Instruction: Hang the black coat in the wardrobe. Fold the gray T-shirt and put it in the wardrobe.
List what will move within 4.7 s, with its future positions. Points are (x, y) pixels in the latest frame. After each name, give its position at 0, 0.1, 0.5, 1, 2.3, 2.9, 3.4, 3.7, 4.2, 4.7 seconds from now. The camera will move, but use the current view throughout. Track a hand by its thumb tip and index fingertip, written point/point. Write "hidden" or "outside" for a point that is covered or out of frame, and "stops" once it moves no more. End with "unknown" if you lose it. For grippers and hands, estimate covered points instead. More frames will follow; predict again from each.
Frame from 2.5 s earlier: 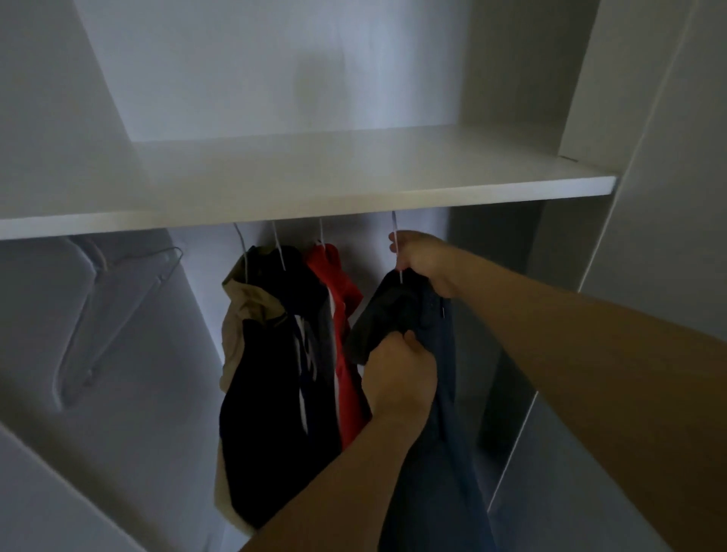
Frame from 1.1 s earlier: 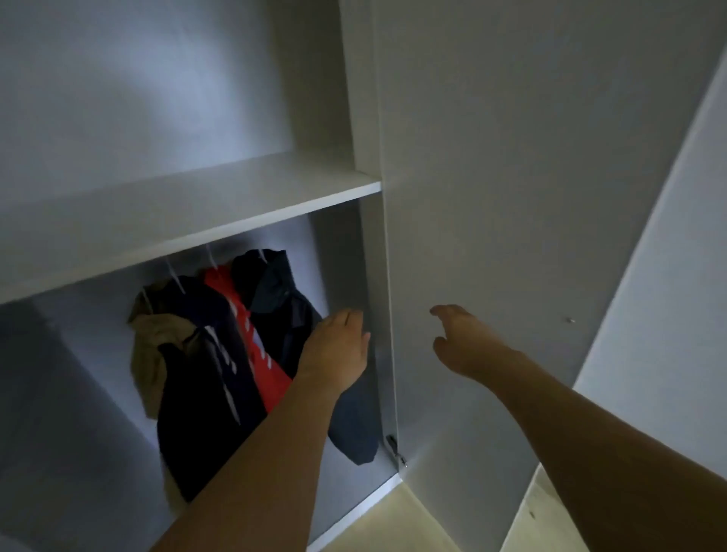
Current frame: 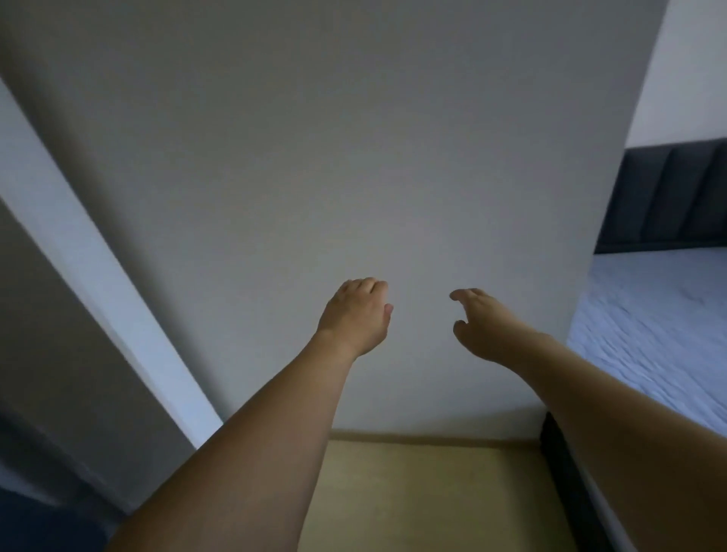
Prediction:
left hand: (388, 300)/(382, 284) (427, 292)/(419, 278) (653, 294)/(623, 278) outside outside outside outside outside outside outside
right hand: (461, 321)/(452, 292) (506, 320)/(496, 288) outside/(714, 292) outside outside outside outside outside outside outside

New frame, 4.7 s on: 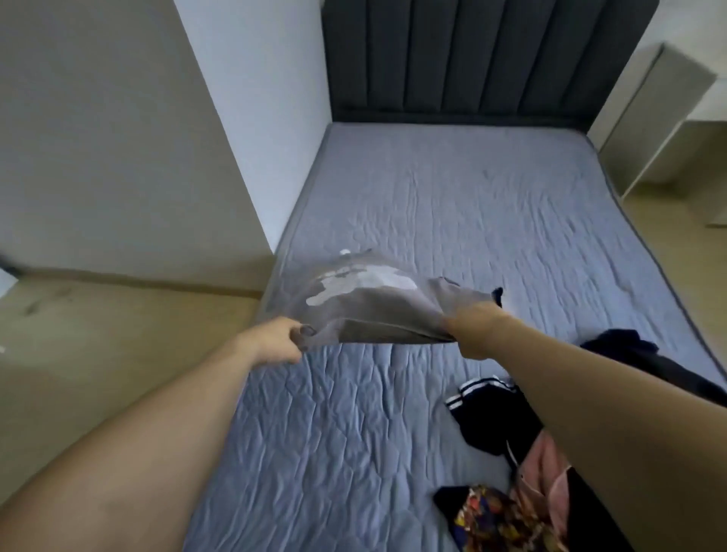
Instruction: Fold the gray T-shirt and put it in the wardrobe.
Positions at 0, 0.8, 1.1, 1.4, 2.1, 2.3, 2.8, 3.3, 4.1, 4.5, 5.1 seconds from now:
gray printed T-shirt: (375, 305) (356, 432) (351, 421) (348, 406) (358, 379) (355, 379) (357, 405) (383, 390) (386, 388) (386, 391) (401, 390)
left hand: (292, 358)/(304, 354) (322, 387)/(314, 369) (281, 370)/(260, 361) (261, 360)/(255, 357) (321, 314)/(312, 302) (316, 318)/(315, 317) (321, 368)/(318, 361) (416, 325)/(406, 321) (426, 332)/(427, 312) (438, 343)/(438, 325) (453, 313)/(456, 313)
right hand: (459, 335)/(447, 320) (351, 378)/(353, 356) (328, 361)/(336, 342) (318, 357)/(324, 337) (379, 311)/(381, 297) (381, 312)/(383, 308) (403, 356)/(395, 343) (445, 330)/(453, 328) (470, 338)/(468, 336) (467, 334)/(469, 336) (468, 365)/(470, 367)

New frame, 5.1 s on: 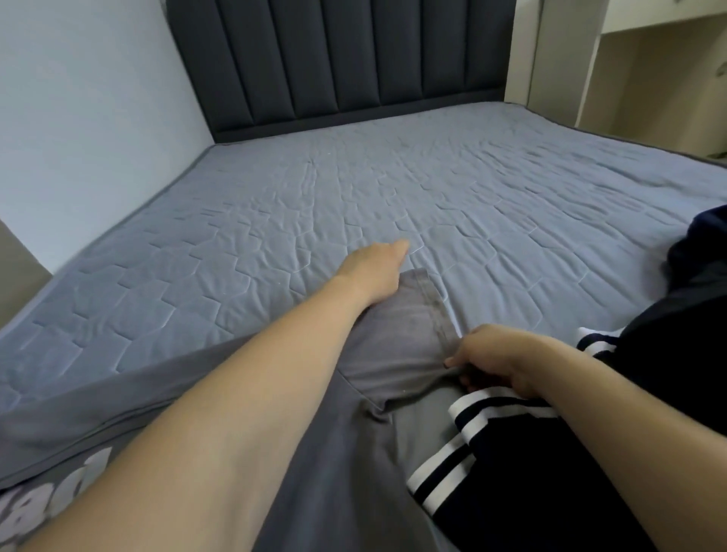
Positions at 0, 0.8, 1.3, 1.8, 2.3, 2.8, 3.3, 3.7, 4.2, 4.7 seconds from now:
gray printed T-shirt: (301, 489) (187, 535) (206, 533) (224, 520) (199, 522) (200, 519) (224, 514) (224, 522) outside outside
left hand: (387, 270)/(392, 268) (261, 284)/(270, 280) (228, 358)/(224, 340) (277, 334)/(274, 307) (237, 341)/(234, 342) (240, 339)/(234, 336) (230, 346)/(232, 348) (228, 342)/(208, 339) outside outside
right hand: (451, 368)/(455, 369) (294, 363)/(291, 376) (289, 355)/(307, 315) (323, 331)/(326, 296) (290, 306)/(286, 308) (302, 321)/(300, 317) (292, 311)/(313, 320) (305, 309)/(335, 300) outside/(12, 368) outside

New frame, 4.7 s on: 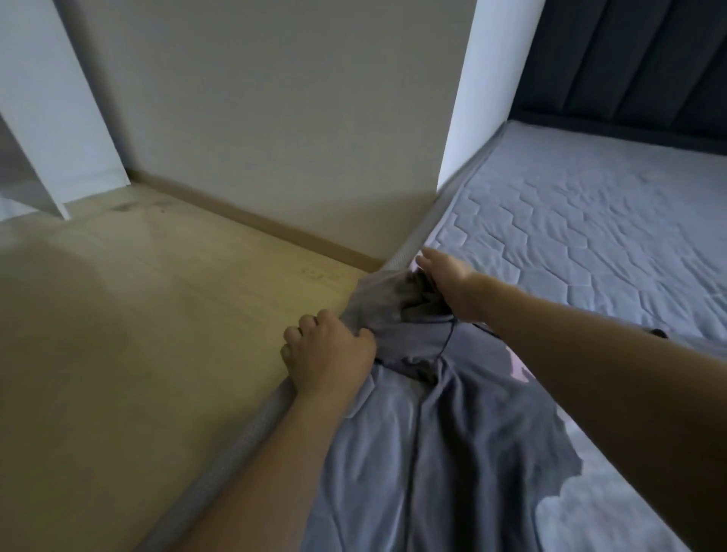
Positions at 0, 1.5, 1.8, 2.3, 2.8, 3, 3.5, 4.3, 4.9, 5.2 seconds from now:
gray printed T-shirt: (528, 455) (543, 455) (536, 453) (564, 440) (618, 520) (608, 495) (585, 487) (596, 482) (585, 481) outside
left hand: (358, 329)/(330, 329) (362, 281)/(374, 271) (351, 298)/(350, 302) (355, 279)/(348, 290) (529, 249)/(526, 256) (474, 290)/(481, 288) (463, 276)/(455, 286) (482, 256)/(472, 258) (544, 321)/(504, 291) outside/(638, 469)
right hand: (416, 251)/(405, 272) (449, 320)/(437, 295) (413, 323)/(425, 320) (376, 344)/(387, 345) (536, 397)/(527, 402) (549, 357)/(550, 374) (547, 382)/(540, 383) outside (668, 375)/(692, 359) outside/(726, 478)

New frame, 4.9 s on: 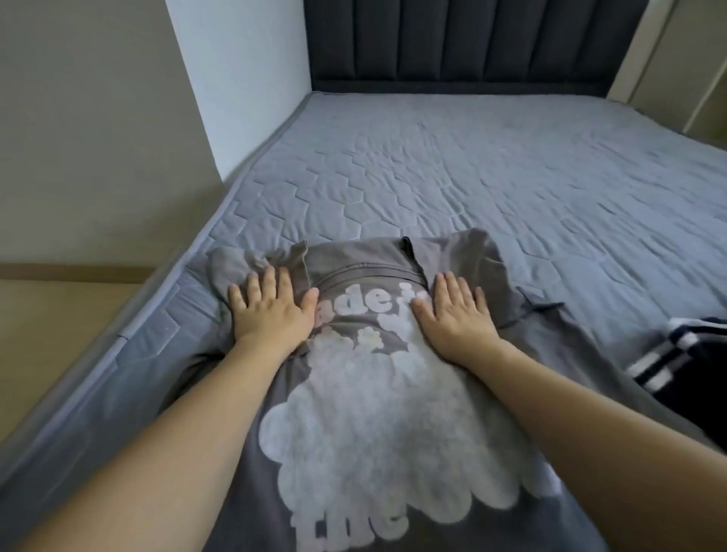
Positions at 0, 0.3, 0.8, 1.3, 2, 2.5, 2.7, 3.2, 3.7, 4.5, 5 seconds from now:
gray printed T-shirt: (381, 415) (405, 487) (462, 546) (432, 482) (395, 391) (373, 327) (364, 338) (325, 342) (238, 130) (705, 390) (589, 383)
left hand: (312, 286)/(280, 269) (437, 512)/(380, 396) outside outside (228, 298)/(214, 291) (200, 226)/(198, 236) (212, 235)/(204, 244) (238, 353)/(249, 358) outside outside (511, 384)/(500, 394)
right hand: (416, 297)/(439, 274) (455, 426)/(453, 368) (541, 541)/(532, 523) outside (570, 284)/(558, 280) (499, 218)/(503, 210) (479, 230)/(482, 220) (231, 251)/(257, 247) outside outside (622, 213)/(617, 231)

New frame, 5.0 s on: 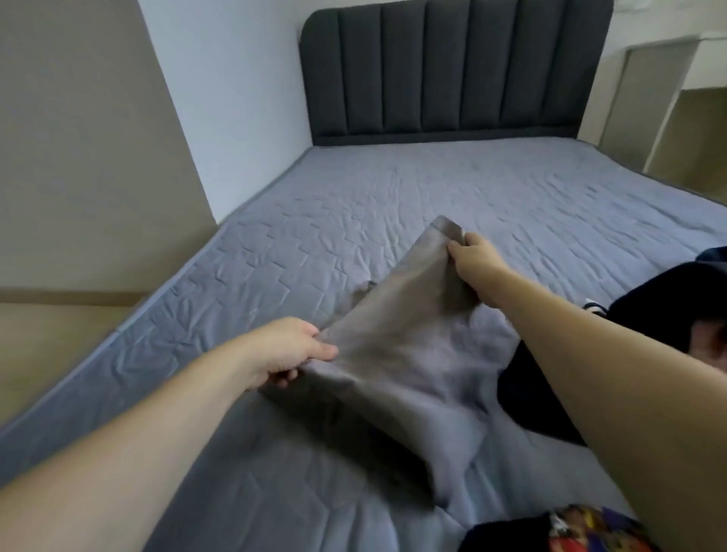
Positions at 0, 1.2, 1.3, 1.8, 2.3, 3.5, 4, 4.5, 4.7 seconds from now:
gray printed T-shirt: (409, 359) (271, 353) (273, 359) (275, 372) (271, 363) hidden hidden hidden hidden
left hand: (338, 353)/(328, 358) (177, 302)/(155, 307) (191, 325)/(176, 303) (237, 362)/(215, 342) (217, 313)/(204, 330) unknown
right hand: (451, 241)/(449, 254) (288, 234)/(300, 246) (281, 261)/(309, 264) (328, 305)/(347, 312) (255, 271)/(269, 274) unknown

